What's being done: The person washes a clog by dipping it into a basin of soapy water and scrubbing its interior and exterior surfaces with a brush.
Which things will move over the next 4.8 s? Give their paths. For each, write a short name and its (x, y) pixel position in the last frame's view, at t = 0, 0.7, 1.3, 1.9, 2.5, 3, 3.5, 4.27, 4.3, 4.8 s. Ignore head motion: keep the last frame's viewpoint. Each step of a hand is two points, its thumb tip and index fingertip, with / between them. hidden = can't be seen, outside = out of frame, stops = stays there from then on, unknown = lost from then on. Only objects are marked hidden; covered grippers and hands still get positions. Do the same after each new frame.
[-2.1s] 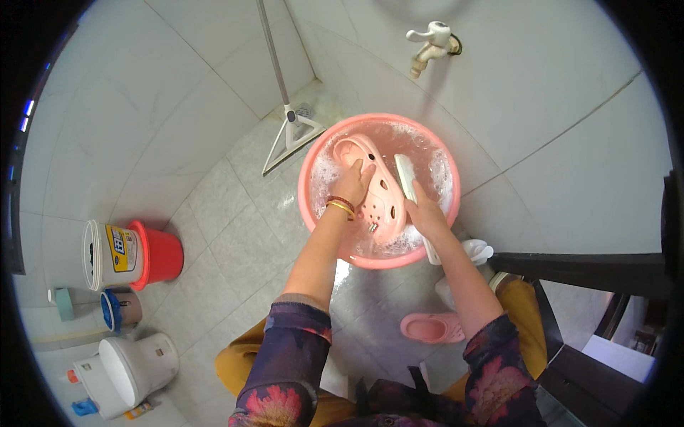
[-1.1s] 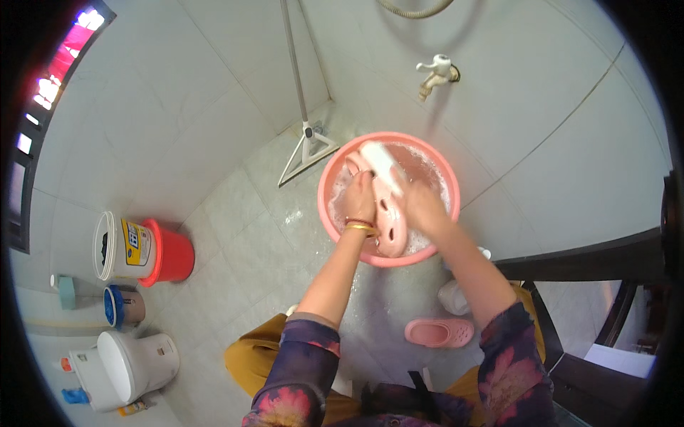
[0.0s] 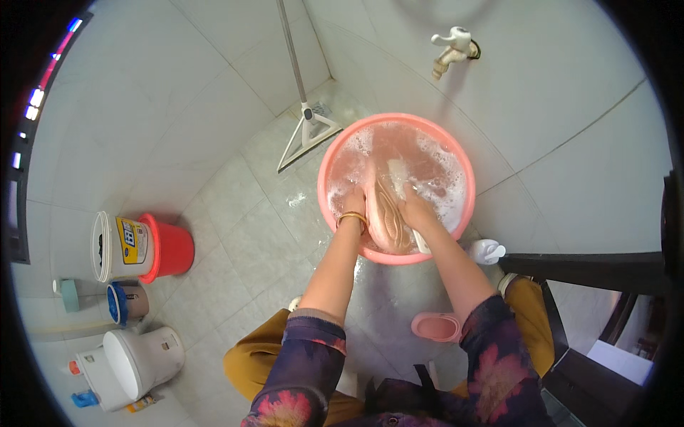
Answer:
pink clog with charms: (383, 208) (392, 186) (385, 175) (403, 177) (402, 181) (387, 180) (394, 176) (381, 181) (384, 182) (396, 191)
white scrub brush: (407, 204) (416, 204) (429, 218) (407, 229) (402, 200) (417, 212) (425, 207) (420, 213) (423, 211) (461, 205)
left hand: (363, 184)/(363, 186) (374, 191)/(388, 190) (366, 184)/(372, 190) (382, 194)/(391, 186) (376, 192)/(387, 193) (371, 193)/(382, 190) (406, 194)/(370, 164) (402, 194)/(371, 171) (401, 192)/(370, 172) (388, 184)/(402, 198)
right hand: (402, 199)/(410, 183) (409, 185)/(410, 179) (435, 230)/(438, 202) (412, 249)/(410, 218) (403, 222)/(403, 193) (419, 220)/(421, 193) (408, 197)/(424, 181) (410, 200)/(406, 198) (414, 201)/(410, 198) (454, 198)/(443, 181)

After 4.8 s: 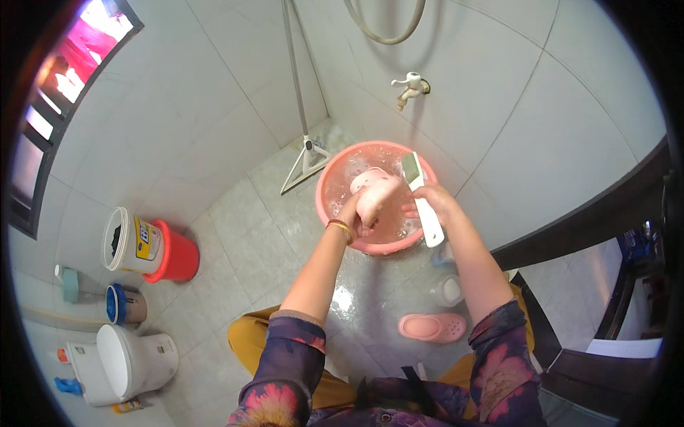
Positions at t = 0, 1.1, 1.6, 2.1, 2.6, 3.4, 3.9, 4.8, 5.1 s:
pink clog with charms: (374, 194) (376, 239) (384, 243) (386, 248) (381, 247) (377, 246) (383, 259) (390, 278) (389, 278)
white scrub brush: (422, 200) (418, 250) (426, 248) (428, 247) (421, 267) (428, 254) (479, 257) (448, 276) (447, 277)
left hand: (367, 188)/(379, 201) (353, 239)/(378, 247) (367, 249)/(379, 244) (381, 266)/(367, 238) (380, 262)/(360, 243) (381, 259)/(363, 236) (376, 252)/(373, 244) (382, 279)/(380, 267) (383, 281)/(381, 267)
right hand: (415, 193)/(408, 184) (417, 263)/(421, 235) (421, 256)/(427, 230) (423, 255)/(430, 230) (412, 259)/(418, 244) (414, 258)/(417, 234) (471, 252)/(468, 235) (440, 274)/(441, 258) (438, 277)/(439, 263)

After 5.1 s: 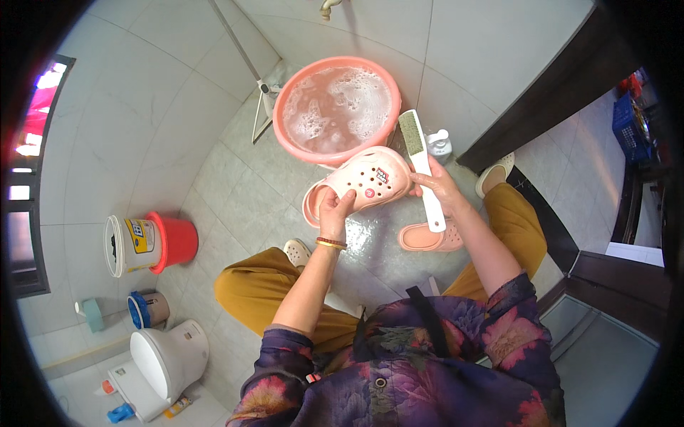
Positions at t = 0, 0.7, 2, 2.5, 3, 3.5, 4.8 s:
pink clog with charms: (359, 185) (366, 188) (390, 175) (396, 173) (394, 173) (394, 177) (339, 202)
white scrub brush: (422, 171) (427, 174) (446, 146) (446, 147) (446, 146) (446, 148) (350, 223)
left hand: (352, 189)/(349, 176) (379, 190)/(381, 175) (401, 174)/(402, 171) (408, 172)/(409, 166) (407, 173)/(408, 168) (406, 174)/(407, 169) (329, 206)/(342, 196)
right hand: (412, 172)/(410, 158) (419, 175)/(416, 159) (433, 140)/(440, 140) (432, 140)/(434, 143) (432, 139)/(434, 142) (433, 141)/(435, 143) (344, 219)/(347, 227)

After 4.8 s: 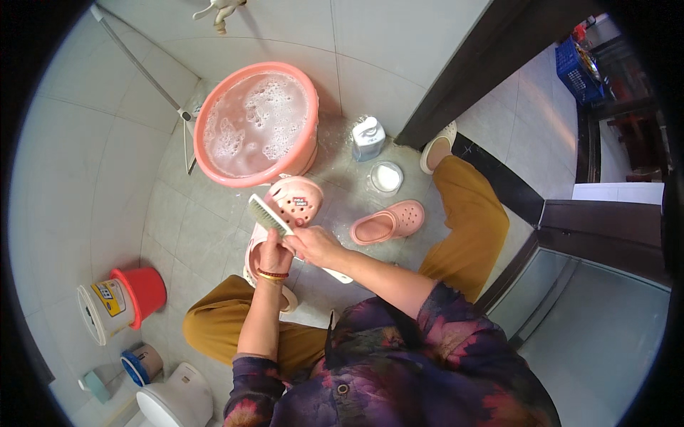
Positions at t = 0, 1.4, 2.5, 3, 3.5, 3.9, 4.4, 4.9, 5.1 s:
pink clog with charms: (282, 219) (291, 208) (276, 210) (258, 218) (264, 218) (259, 224) (246, 227) (254, 224) (259, 219)
white scrub brush: (297, 239) (287, 230) (279, 229) (264, 236) (271, 237) (272, 234) (265, 231) (270, 229) (271, 229)
left hand: (271, 226)/(284, 211) (299, 220)/(288, 203) (290, 215)/(284, 196) (268, 220)/(264, 199) (274, 222)/(273, 202) (281, 221)/(278, 202) (281, 222)/(271, 201) (286, 222)/(270, 201) (285, 220)/(279, 205)
right hand: (288, 238)/(295, 244) (389, 182)/(389, 182) (375, 168)/(358, 163) (330, 189)/(304, 179) (311, 192)/(294, 172) (309, 208)/(282, 186) (286, 207)/(260, 189) (306, 192)/(282, 167) (300, 184)/(282, 168)

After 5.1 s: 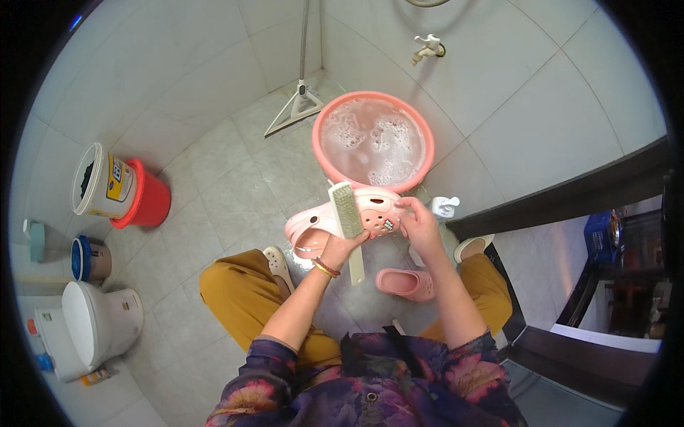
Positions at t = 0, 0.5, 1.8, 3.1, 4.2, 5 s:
pink clog with charms: (344, 218) (356, 220) (351, 191) (349, 189) (348, 193) (347, 195)
white scrub brush: (349, 232) (344, 233) (349, 199) (417, 195) (394, 193) (396, 190)
left hand: (368, 231)/(366, 217) (362, 230)/(365, 213) (357, 184)/(358, 182) (354, 177)/(362, 172) (356, 176)/(366, 171) (356, 176)/(359, 169)
right hand: (405, 213)/(400, 193) (412, 208)/(403, 203) (345, 221)/(356, 210) (421, 207)/(421, 185) (405, 205)/(390, 187) (409, 204)/(399, 186)

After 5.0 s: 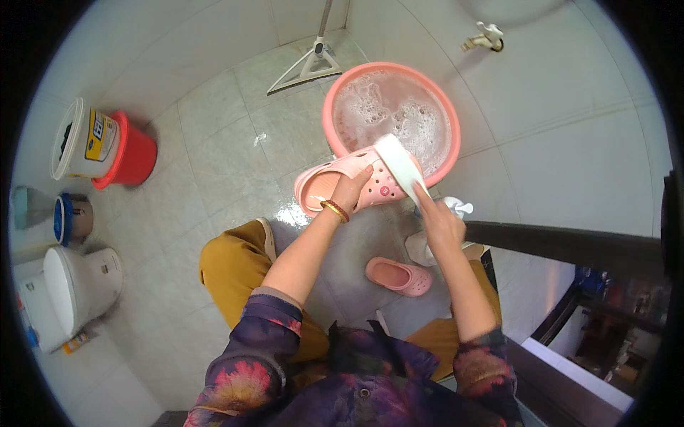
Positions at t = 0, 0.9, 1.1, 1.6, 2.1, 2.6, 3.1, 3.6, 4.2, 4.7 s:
white scrub brush: (416, 188) (415, 209) (382, 198) (403, 210) (411, 227) (416, 193) (426, 172) (421, 185) (432, 175) (396, 156)
right hand: (427, 207)/(420, 184) (420, 230)/(415, 209) (383, 221)/(385, 200) (402, 221)/(406, 200) (408, 242)/(415, 224) (416, 206)/(420, 188) (428, 178)/(433, 161) (425, 199)/(426, 179) (445, 179)/(437, 163) (406, 161)/(395, 146)

